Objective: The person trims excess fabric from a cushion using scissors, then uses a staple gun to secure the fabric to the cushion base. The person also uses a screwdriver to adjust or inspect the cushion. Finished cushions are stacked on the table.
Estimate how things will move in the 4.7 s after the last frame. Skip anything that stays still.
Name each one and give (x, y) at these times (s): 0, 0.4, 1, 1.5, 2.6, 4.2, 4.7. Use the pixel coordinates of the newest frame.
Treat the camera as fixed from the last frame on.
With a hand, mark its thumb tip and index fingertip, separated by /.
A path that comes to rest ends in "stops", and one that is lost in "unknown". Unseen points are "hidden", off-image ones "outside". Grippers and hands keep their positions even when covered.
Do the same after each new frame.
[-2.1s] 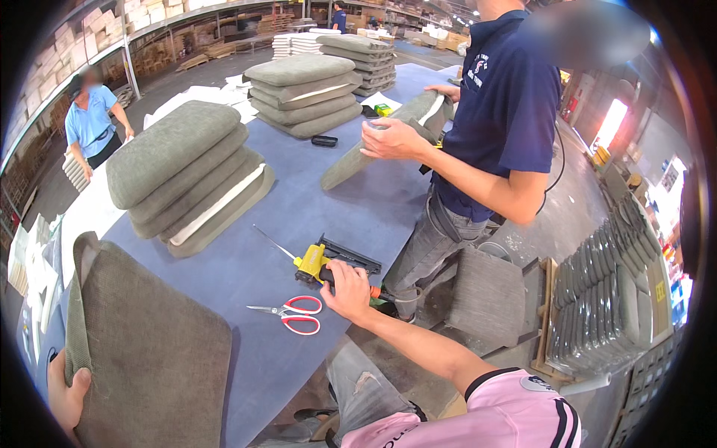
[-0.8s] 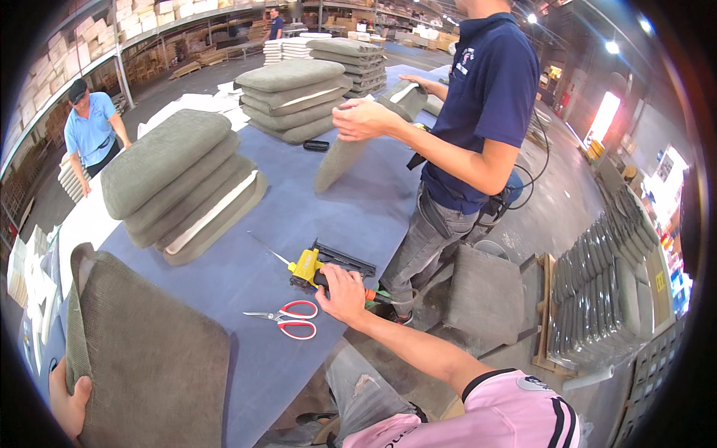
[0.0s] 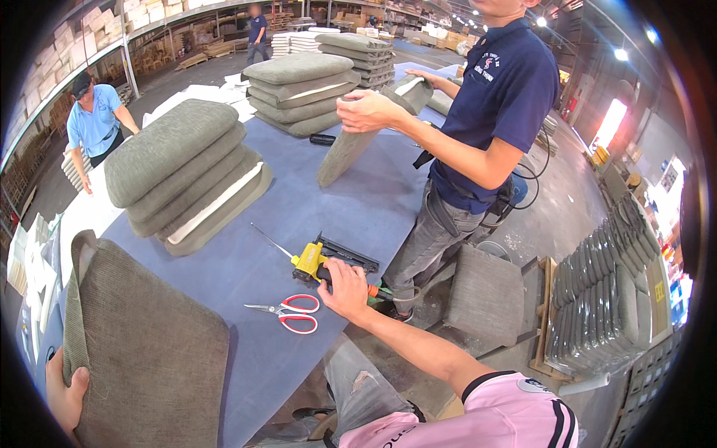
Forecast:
grey-green fabric seat cushion: (148, 351) (148, 353) (148, 353) (150, 355) (147, 353) (103, 378) (91, 422)

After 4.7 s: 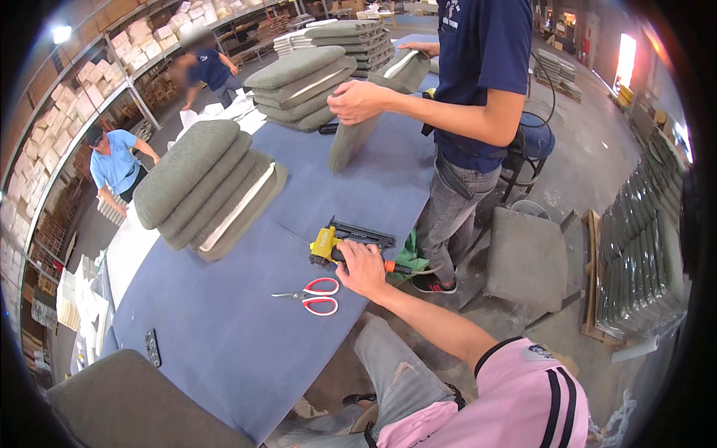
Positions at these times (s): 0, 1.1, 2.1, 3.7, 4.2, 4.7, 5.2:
grey-green fabric seat cushion: (134, 412) (194, 386) (252, 365) (250, 371) (246, 374) stops
red and white scissors: (310, 296) (310, 296) (312, 295) (312, 424) (307, 424) (305, 431) (309, 420)
yellow and black pneumatic staple gun: (345, 244) (355, 229) stops
left hand: (102, 411)/(95, 399) outside/(214, 434) outside (311, 429)/(321, 424) (312, 432)/(325, 428) (315, 431)/(326, 426) (313, 437)/(325, 436)
right hand: (342, 263)/(342, 245) (336, 263)/(332, 249) (318, 297)/(321, 280) (331, 415)/(320, 401) (325, 416)/(315, 400) (323, 429)/(317, 405) (324, 410)/(315, 399)

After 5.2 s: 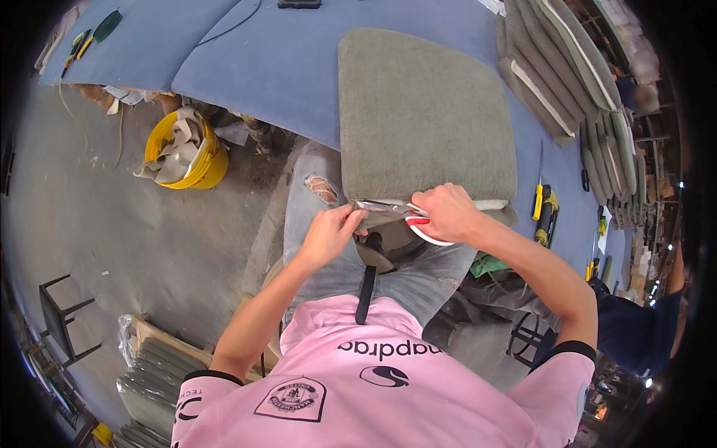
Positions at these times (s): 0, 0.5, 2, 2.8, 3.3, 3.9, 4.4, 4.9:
red and white scissors: (408, 211) (405, 214) (375, 255) (370, 249) (387, 279) (385, 286) (384, 281) (359, 270)
left hand: (361, 212)/(357, 223) (359, 217)/(358, 221) (341, 205)/(336, 206) (347, 212)/(338, 208) (327, 209)/(324, 207) (338, 222)/(327, 221) (347, 227)/(336, 232) (343, 236)/(334, 254)
right hand: (414, 223)/(425, 210) (407, 226)/(424, 214) (368, 265)/(380, 281) (357, 256)/(373, 264) (378, 293)/(390, 305) (378, 299)/(389, 315) (377, 292)/(373, 307) (353, 271)/(358, 293)

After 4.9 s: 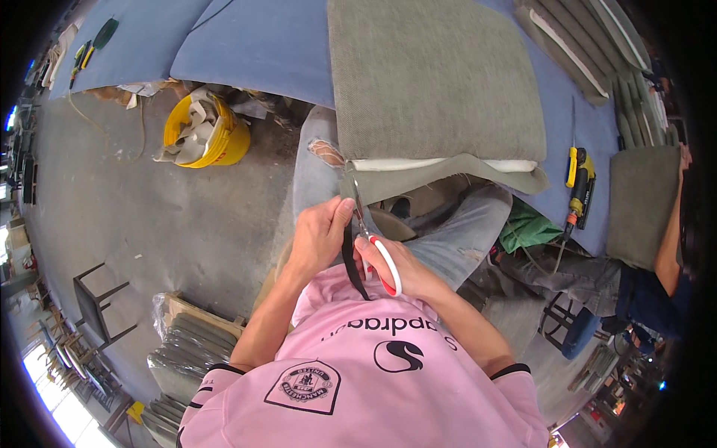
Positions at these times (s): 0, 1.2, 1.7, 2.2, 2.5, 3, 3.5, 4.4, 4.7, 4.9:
grey-green fabric seat cushion: (436, 83) (445, 86) (427, 68) (445, 68) (453, 72) (455, 73) (448, 72) (431, 77) (411, 82) (408, 83)
red and white scissors: (367, 237) (412, 234) (453, 246) (443, 233) (412, 225) (428, 207) (435, 201) (418, 241) (438, 228) (447, 219)
left hand: (347, 200)/(341, 221) (192, 121)/(189, 119) (283, 93)/(280, 107) (481, 171)/(460, 166) (468, 165)/(444, 165) (462, 171)/(441, 170) (454, 174)/(434, 173) (390, 194)/(367, 197) (392, 200)/(371, 209) (394, 200)/(374, 210)
right hand: (358, 238)/(368, 263) (401, 247)/(408, 258) (438, 256)/(437, 266) (427, 228)/(414, 237) (416, 218)/(378, 231) (435, 194)/(397, 202) (437, 191)/(408, 199) (407, 246)/(411, 266) (428, 242)/(442, 246) (439, 229)/(452, 230)

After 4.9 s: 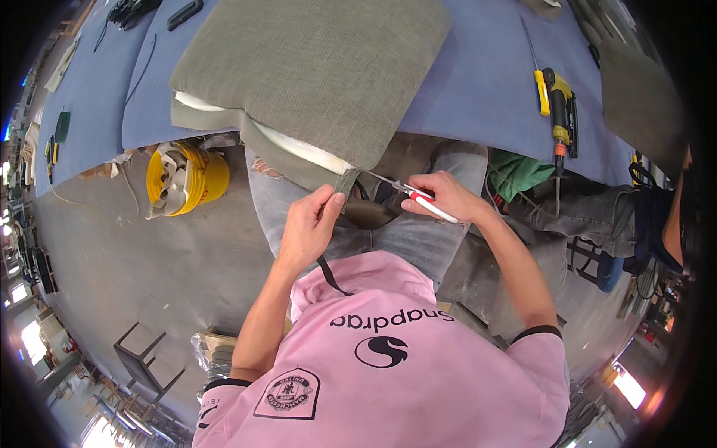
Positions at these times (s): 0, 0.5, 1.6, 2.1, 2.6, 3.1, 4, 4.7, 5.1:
red and white scissors: (411, 194) (406, 197) (411, 221) (405, 214) (405, 207) (431, 221) (421, 175) (411, 169) (412, 177)
left hand: (340, 195)/(325, 210) (357, 210)/(342, 218) (356, 173)/(367, 176) (355, 180)/(365, 185) (355, 180)/(364, 183) (349, 166)/(357, 174) (359, 179)/(354, 189) stops
right hand: (404, 207)/(422, 202) (398, 211)/(418, 209) (400, 239)/(426, 233) (395, 231)/(425, 219) (394, 225)/(428, 219) (424, 241)/(453, 235) (418, 193)/(446, 193) (413, 185)/(423, 186) (411, 192)/(415, 189)

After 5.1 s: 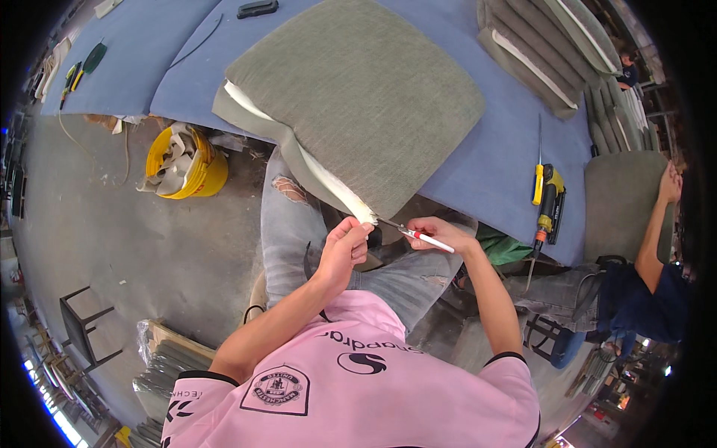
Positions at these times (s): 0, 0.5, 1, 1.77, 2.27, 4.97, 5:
grey-green fabric seat cushion: (353, 108) (355, 112) (353, 114) (352, 102) (369, 99) (407, 97) (409, 100)
red and white scissors: (412, 233) (427, 230) (415, 225) (502, 200) (537, 205) stops
left hand: (367, 225)/(359, 233) (370, 227)/(362, 233) (371, 226)/(367, 232) (157, 191)/(149, 190) (269, 133)/(298, 143) (612, 164)/(640, 174) (609, 164)/(637, 173)
right hand: (408, 246)/(410, 244) (423, 246)/(448, 242) (414, 241)/(435, 236) (502, 211)/(504, 198) (435, 246)/(443, 231) (591, 170)/(613, 165) (592, 175)/(613, 168)

